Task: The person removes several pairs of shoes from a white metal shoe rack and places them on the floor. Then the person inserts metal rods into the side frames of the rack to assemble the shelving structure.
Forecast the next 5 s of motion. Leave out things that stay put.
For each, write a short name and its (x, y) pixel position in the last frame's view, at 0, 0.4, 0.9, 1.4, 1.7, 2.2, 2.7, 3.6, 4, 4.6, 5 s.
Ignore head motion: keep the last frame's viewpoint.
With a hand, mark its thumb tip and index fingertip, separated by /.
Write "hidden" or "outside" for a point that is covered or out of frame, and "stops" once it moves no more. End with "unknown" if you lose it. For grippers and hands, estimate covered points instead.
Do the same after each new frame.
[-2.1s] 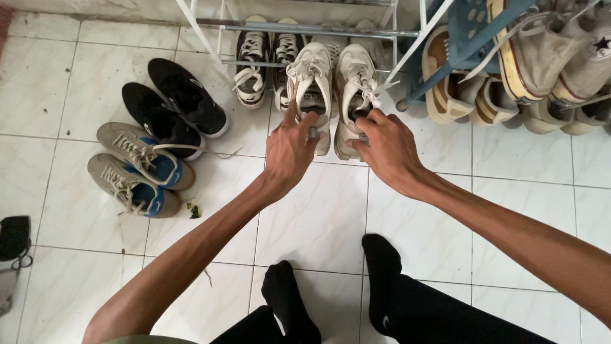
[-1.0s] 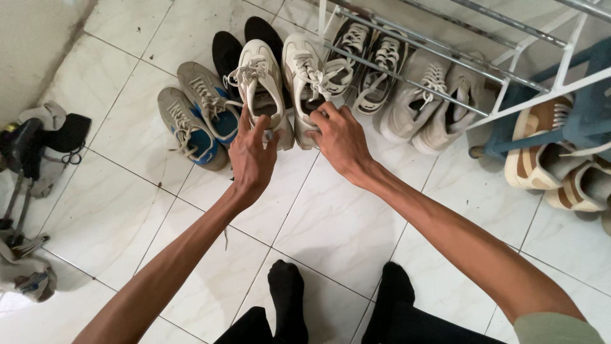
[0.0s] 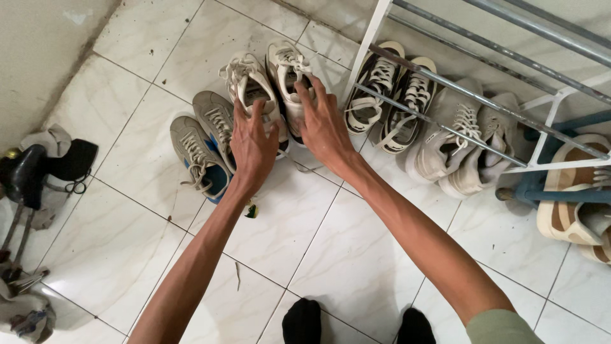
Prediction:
black sneaker with white laces: (374, 88) (374, 88) (374, 88) (374, 88) (374, 88) (374, 88) (374, 88) (376, 77) (364, 101) (358, 138) (354, 158)
black sneaker with white laces: (409, 105) (409, 105) (409, 105) (409, 105) (409, 105) (409, 105) (409, 105) (409, 90) (404, 113) (392, 154) (391, 179)
left hand: (275, 125)/(264, 105) (277, 122)/(260, 96) (286, 118)/(275, 97) (346, 132)/(345, 108) (386, 141)/(394, 118) (386, 142)/(393, 120) (355, 128)/(358, 99) (363, 126)/(367, 110) (355, 145)/(356, 131) (345, 181)/(350, 165) (335, 207)/(341, 188)
right hand: (302, 123)/(299, 84) (301, 122)/(306, 85) (303, 120)/(314, 86) (369, 137)/(376, 122) (418, 151)/(429, 141) (406, 154)/(418, 140) (380, 147)/(388, 128) (384, 140)/(390, 133) (377, 159)/(386, 148) (364, 195)/(371, 182) (362, 221)/(373, 209)

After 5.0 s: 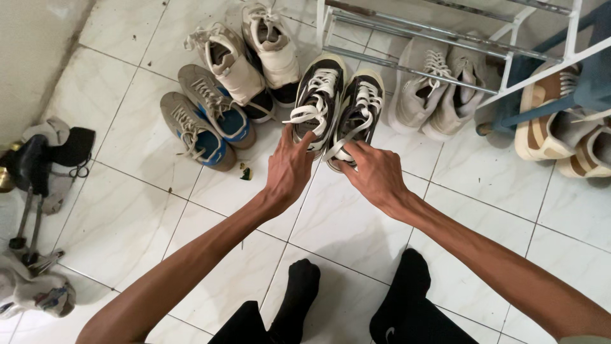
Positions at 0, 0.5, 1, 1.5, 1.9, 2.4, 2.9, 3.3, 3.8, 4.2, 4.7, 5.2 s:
black sneaker with white laces: (318, 100) (310, 122) (247, 111) (161, 120) (138, 145) (134, 159) (159, 146) (172, 136) (180, 129) (188, 133) stops
black sneaker with white laces: (358, 117) (356, 131) (300, 107) (211, 96) (174, 112) (159, 125) (185, 116) (197, 111) (205, 107) stops
left hand: (309, 156)/(311, 135) (308, 179)/(305, 162) (265, 181)/(257, 163) (208, 182)/(196, 172) (184, 193)/(169, 184) (176, 195)/(160, 188) (191, 174)/(176, 165) (202, 163)/(188, 151) (213, 145)/(198, 135) (251, 119)/(240, 104) (340, 101)/(335, 76) (406, 114)/(411, 82)
right hand: (335, 164)/(346, 151) (337, 188)/(344, 172) (298, 179)/(305, 164) (235, 168)/(233, 153) (207, 168)/(199, 157) (194, 170)/(180, 161) (213, 149)/(202, 145) (213, 141)/(209, 126) (228, 135)/(219, 108) (262, 108)/(261, 90) (363, 94)/(366, 84) (436, 112)/(455, 93)

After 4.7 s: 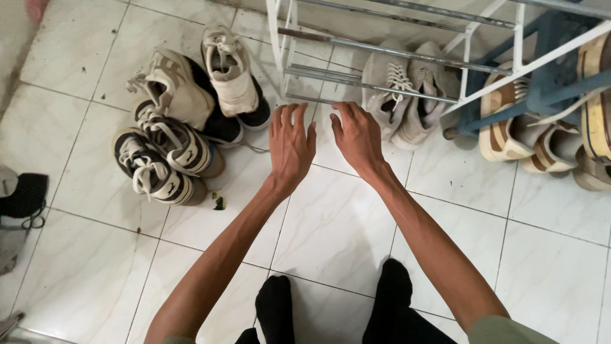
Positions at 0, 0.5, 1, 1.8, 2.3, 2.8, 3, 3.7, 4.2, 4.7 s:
light grey sneaker: (386, 91) (386, 91) (387, 84) (377, 99) (383, 98) (381, 98) (381, 96) (364, 98) (356, 100) (330, 120)
light grey sneaker: (424, 96) (424, 96) (429, 90) (420, 102) (424, 104) (423, 105) (422, 102) (403, 107) (397, 111) (370, 133)
white metal shoe rack: (396, 50) (396, 50) (396, 50) (396, 50) (396, 50) (388, 58) (388, 55) (378, 47) (379, 50) (372, 58)
left hand: (312, 126)/(304, 103) (378, 131)/(378, 101) (381, 131)/(389, 114) (368, 144)/(377, 125) (374, 142)/(389, 124) (397, 146)/(402, 136) (390, 143)/(400, 134) (369, 143)/(381, 136) (358, 148)/(373, 140) (326, 172)/(341, 167)
right hand: (334, 117)/(335, 108) (405, 126)/(420, 107) (414, 137)/(424, 126) (398, 149)/(407, 139) (414, 128)/(424, 116) (426, 113)/(427, 111) (425, 105)/(430, 108) (425, 99)/(420, 84) (423, 102)/(416, 87) (413, 97)/(414, 85)

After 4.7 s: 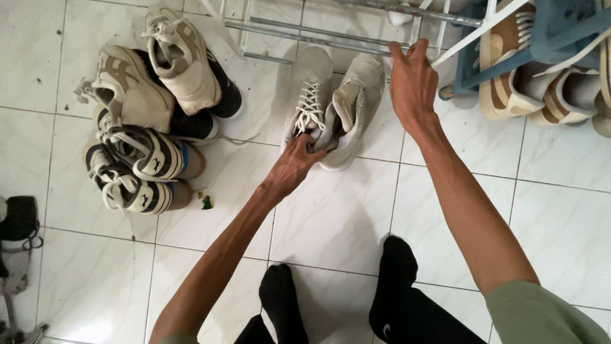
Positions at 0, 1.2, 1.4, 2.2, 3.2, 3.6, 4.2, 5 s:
light grey sneaker: (307, 100) (245, 133) (243, 134) (218, 161) (225, 177) stops
light grey sneaker: (351, 110) (286, 141) (287, 142) (272, 131) (268, 150) stops
white metal shoe rack: (344, 21) (357, 46) (357, 46) (357, 46) (357, 46) (357, 46) (344, 13) (384, 2)
left hand: (308, 159)/(324, 152) (232, 183)/(241, 163) (225, 178)/(228, 168) (208, 200)/(204, 189) (305, 110)/(304, 89) (335, 88)/(334, 55) (345, 91)/(349, 61) (402, 126)/(411, 97)
right hand: (396, 61)/(396, 47) (281, 167)/(294, 130) (284, 160)/(300, 129) (272, 161)/(279, 130) (368, 98)/(379, 86) (411, 76)/(432, 58) (432, 79)/(438, 74) (456, 129)/(466, 128)

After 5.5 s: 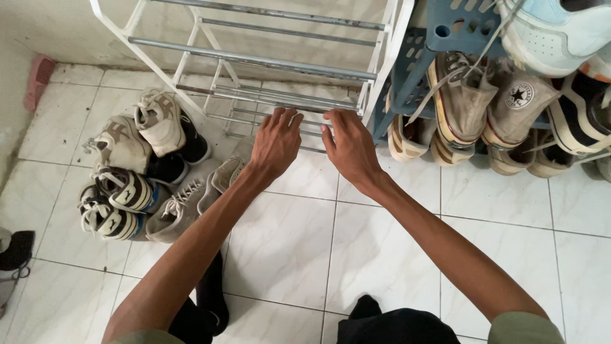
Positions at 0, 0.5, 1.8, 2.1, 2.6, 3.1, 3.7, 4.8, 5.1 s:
white metal shoe rack: (272, 62) (272, 62) (272, 62) (272, 62) (238, 23) (239, 19) (231, 17) stops
grey metal rod: (252, 58) (252, 58) (252, 58) (252, 58) (238, 39) (242, 39) (244, 38) (255, 44) (245, 42)
left hand: (295, 132)/(299, 115) (264, 107)/(268, 93) (208, 94)/(208, 70) (179, 72)/(178, 58) (142, 21)/(133, 5) (140, 23)/(129, 5) (143, 24)/(119, 3) (190, 38)/(188, 35) (190, 35)/(185, 30)
right hand: (323, 129)/(328, 117) (289, 123)/(289, 100) (213, 79)/(210, 60) (180, 68)/(171, 59) (147, 26)/(144, 22) (149, 29)/(143, 21) (154, 31)/(156, 21) (195, 37)/(212, 44) (193, 33)/(207, 37)

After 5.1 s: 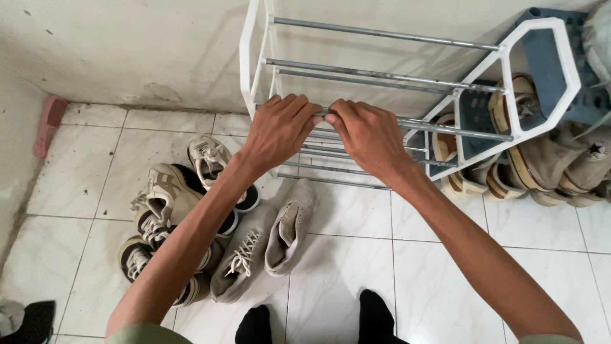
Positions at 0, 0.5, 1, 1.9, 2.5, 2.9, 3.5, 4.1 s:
grey metal rod: (384, 122) (386, 125) (385, 128) (390, 124) (388, 128) (396, 123) stops
left hand: (321, 117)/(315, 111) (337, 123)/(332, 115) (339, 127)/(335, 120) (331, 124)/(329, 114) (323, 121)/(329, 115) (322, 125)/(322, 116) (265, 104)/(257, 87) (266, 104)/(260, 91)
right hand: (329, 116)/(339, 118) (348, 123)/(356, 121) (349, 123)/(355, 123) (342, 117)/(345, 124) (335, 126)/(341, 120) (345, 120)/(351, 123) (276, 107)/(272, 99) (273, 107)/(274, 106)

